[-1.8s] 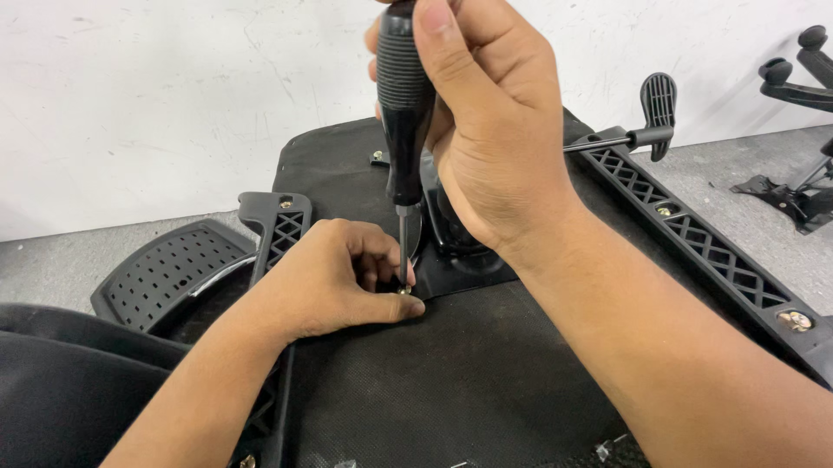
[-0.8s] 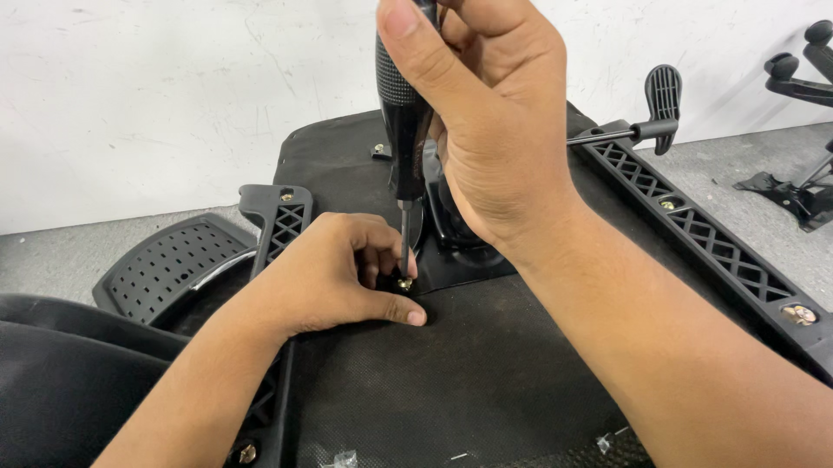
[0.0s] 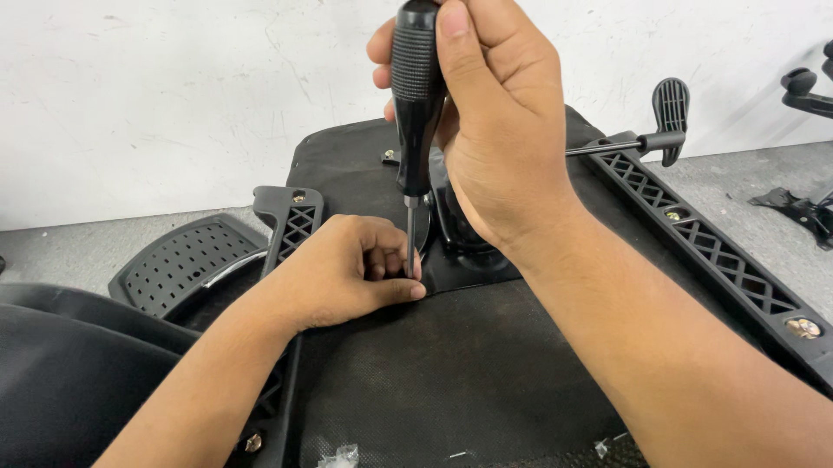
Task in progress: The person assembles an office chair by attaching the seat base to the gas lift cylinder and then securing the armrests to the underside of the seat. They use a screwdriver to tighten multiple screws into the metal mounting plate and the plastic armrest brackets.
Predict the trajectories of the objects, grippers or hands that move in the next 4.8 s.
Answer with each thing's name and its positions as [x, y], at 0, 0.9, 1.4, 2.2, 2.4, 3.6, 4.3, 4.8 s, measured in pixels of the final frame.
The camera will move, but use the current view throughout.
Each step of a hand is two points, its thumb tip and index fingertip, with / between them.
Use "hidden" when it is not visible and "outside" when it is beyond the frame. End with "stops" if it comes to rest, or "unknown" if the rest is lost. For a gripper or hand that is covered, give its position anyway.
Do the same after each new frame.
left hand: [422, 296]/[409, 284] [421, 320]/[403, 288] [423, 322]/[405, 289] [421, 317]/[406, 287] [423, 326]/[405, 287] [419, 301]/[408, 284] stops
right hand: [447, 6]/[405, 37] [419, 34]/[404, 41] [407, 40]/[405, 36] [447, 23]/[406, 44] [431, 28]/[404, 43] [451, 39]/[415, 44] [433, 32]/[404, 56] [444, 25]/[401, 49]

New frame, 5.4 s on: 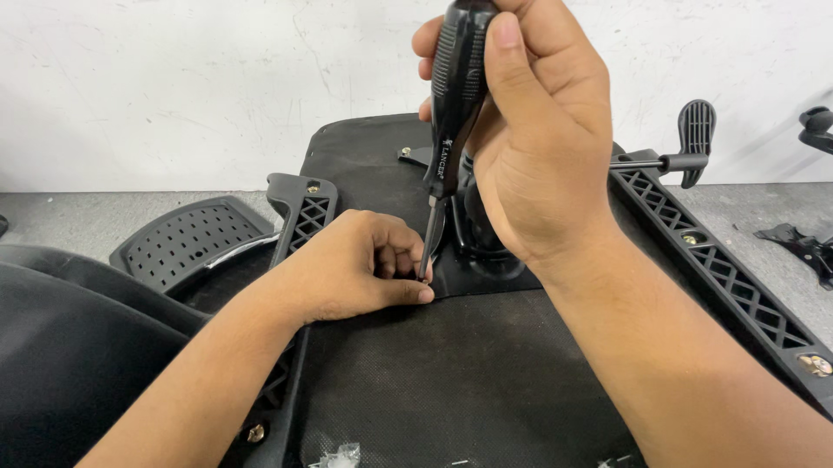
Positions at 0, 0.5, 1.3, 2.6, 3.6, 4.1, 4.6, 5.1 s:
black screwdriver with textured grip: [448, 140] [451, 139] [446, 142] [452, 150] [463, 138] stops
left hand: [431, 299]/[416, 285] [432, 299]/[419, 283] [437, 320]/[417, 287] [435, 322]/[418, 291] [433, 314]/[417, 293] [441, 327]/[420, 289] stops
right hand: [496, 21]/[458, 29] [512, 18]/[460, 36] [474, 36]/[451, 37] [481, 39]/[458, 9] [520, 31]/[470, 11] [534, 19]/[475, 15] [514, 22]/[472, 14] [507, 36]/[472, 17]

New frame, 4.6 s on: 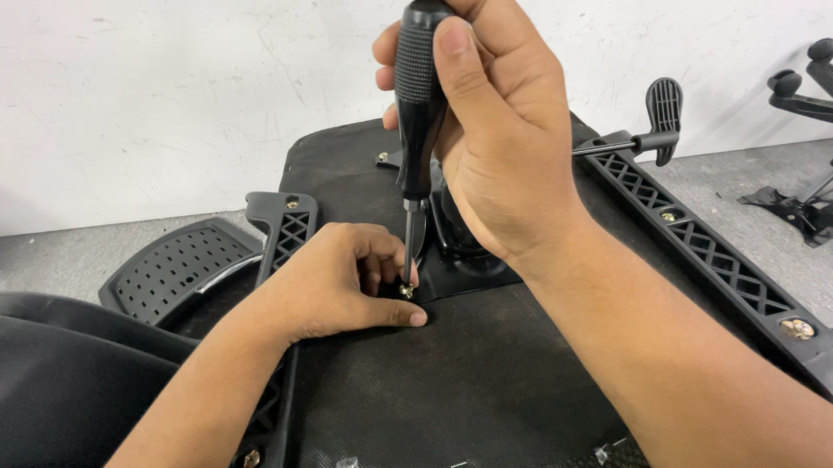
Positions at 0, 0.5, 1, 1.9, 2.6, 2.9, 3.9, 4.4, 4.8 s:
black screwdriver with textured grip: [416, 143] [417, 142] [414, 146] [373, 150] [390, 143] stops
left hand: [424, 325]/[403, 294] [426, 329]/[402, 294] [419, 309]/[405, 293] [419, 307]/[406, 299] [411, 303]/[408, 298] [412, 304]/[409, 298] [421, 325]/[407, 303] [422, 321]/[410, 304] [415, 312]/[409, 302]
right hand: [449, 25]/[410, 19] [444, 39]/[410, 23] [420, 48]/[394, 16] [363, 40]/[314, 18] [378, 37]/[350, 19] [373, 49]/[348, 25] [386, 29]/[359, 25] [372, 43]/[358, 29] [378, 38]/[350, 12]

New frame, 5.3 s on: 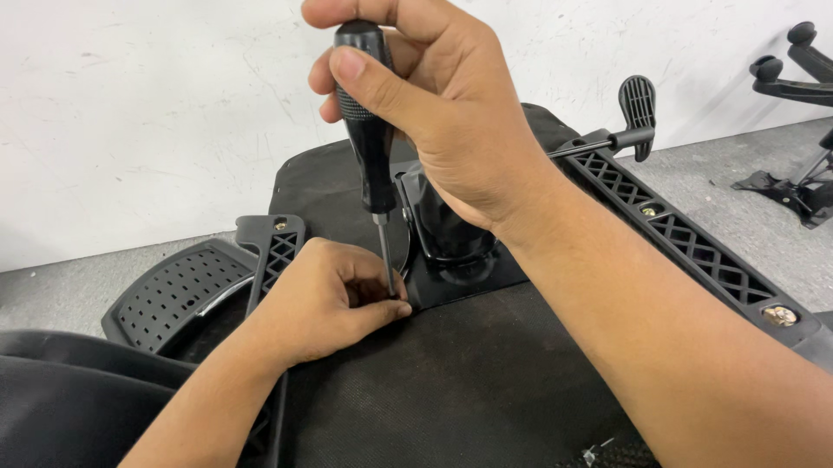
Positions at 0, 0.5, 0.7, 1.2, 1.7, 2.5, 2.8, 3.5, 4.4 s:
black screwdriver with textured grip: [374, 157] [378, 138] [383, 131] [398, 109] [458, 92] [231, 163] [221, 224] [235, 300] [245, 286]
brass screw: hidden hidden hidden [377, 262] [345, 228] [205, 277] [182, 330] hidden hidden
left hand: [404, 313]/[394, 311] [406, 291]/[388, 296] [402, 282]/[386, 285] [391, 272]/[379, 271] [351, 233]/[355, 215] [227, 277]/[219, 265] [204, 333]/[197, 317] outside outside
right hand: [339, 64]/[322, 38] [349, 49]/[338, 39] [352, 29]/[347, 51] [401, 4]/[376, 23] outside [229, 105]/[257, 89] [209, 197]/[243, 170] [238, 276]/[249, 245] [253, 259]/[266, 230]

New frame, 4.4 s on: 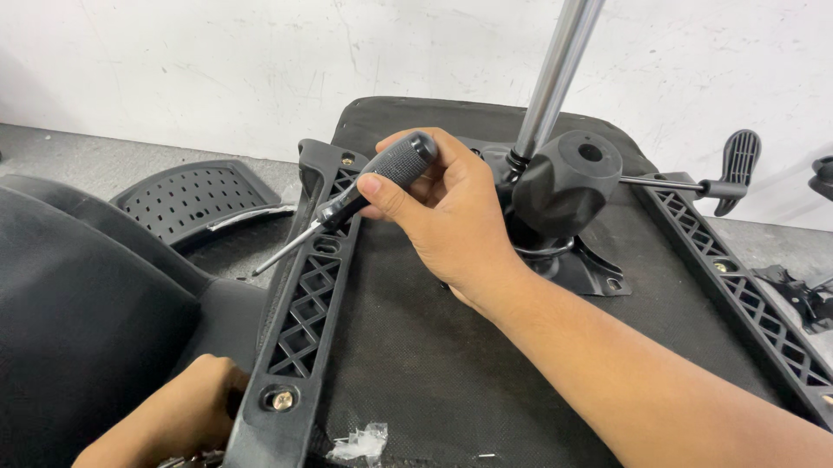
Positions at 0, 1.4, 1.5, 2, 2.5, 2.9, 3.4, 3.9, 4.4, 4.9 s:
black screwdriver with textured grip: [345, 207] [368, 191] [376, 181] [413, 143] [431, 147] [394, 175] [349, 176] [409, 95] [392, 53] [382, 56]
left hand: [255, 423]/[265, 411] [196, 379]/[172, 380] [205, 355]/[178, 361] [301, 206]/[306, 201] [312, 258]/[328, 230] [276, 408]/[319, 287] [278, 465]/[335, 257] [353, 302]/[330, 204] [378, 203]/[294, 136] [383, 189]/[342, 164]
right hand: [364, 181]/[377, 158] [387, 166]/[398, 148] [397, 157]/[410, 138] [419, 130]/[445, 95] [452, 105]/[465, 74] [401, 126]/[402, 83] [351, 134]/[346, 74] [379, 54]/[405, 4] [383, 18]/outside [376, 7]/outside

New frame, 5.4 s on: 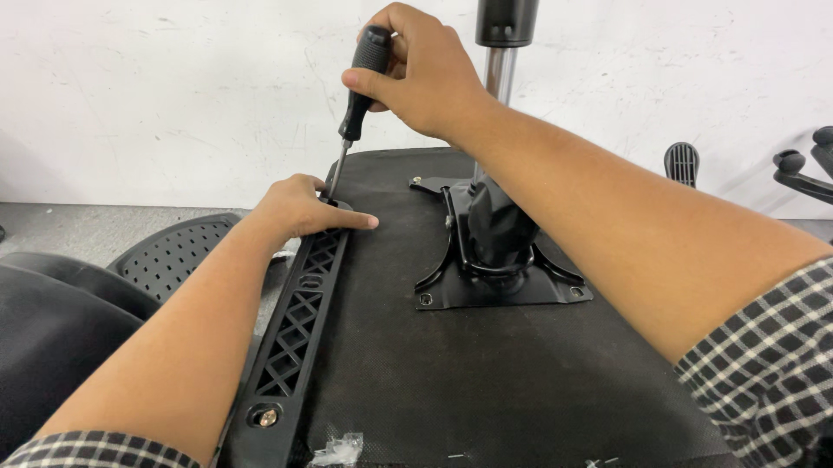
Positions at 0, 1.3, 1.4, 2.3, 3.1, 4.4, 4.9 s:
black screwdriver with textured grip: [357, 110] [358, 94] [361, 90] [366, 105] [359, 107] [352, 109] [359, 103]
left hand: [370, 231]/[322, 195] [338, 179]/[332, 194] [340, 184]/[332, 197] [333, 183]/[327, 198] [323, 200]/[336, 192] [330, 114]/[351, 113] [352, 124]/[364, 118]
right hand: [352, 74]/[370, 46] [350, 51]/[364, 44] [352, 46]/[366, 47] [364, 60]/[380, 41] [349, 48]/[337, 19] [359, 39]/[343, 7] [345, 32]/[344, 39]

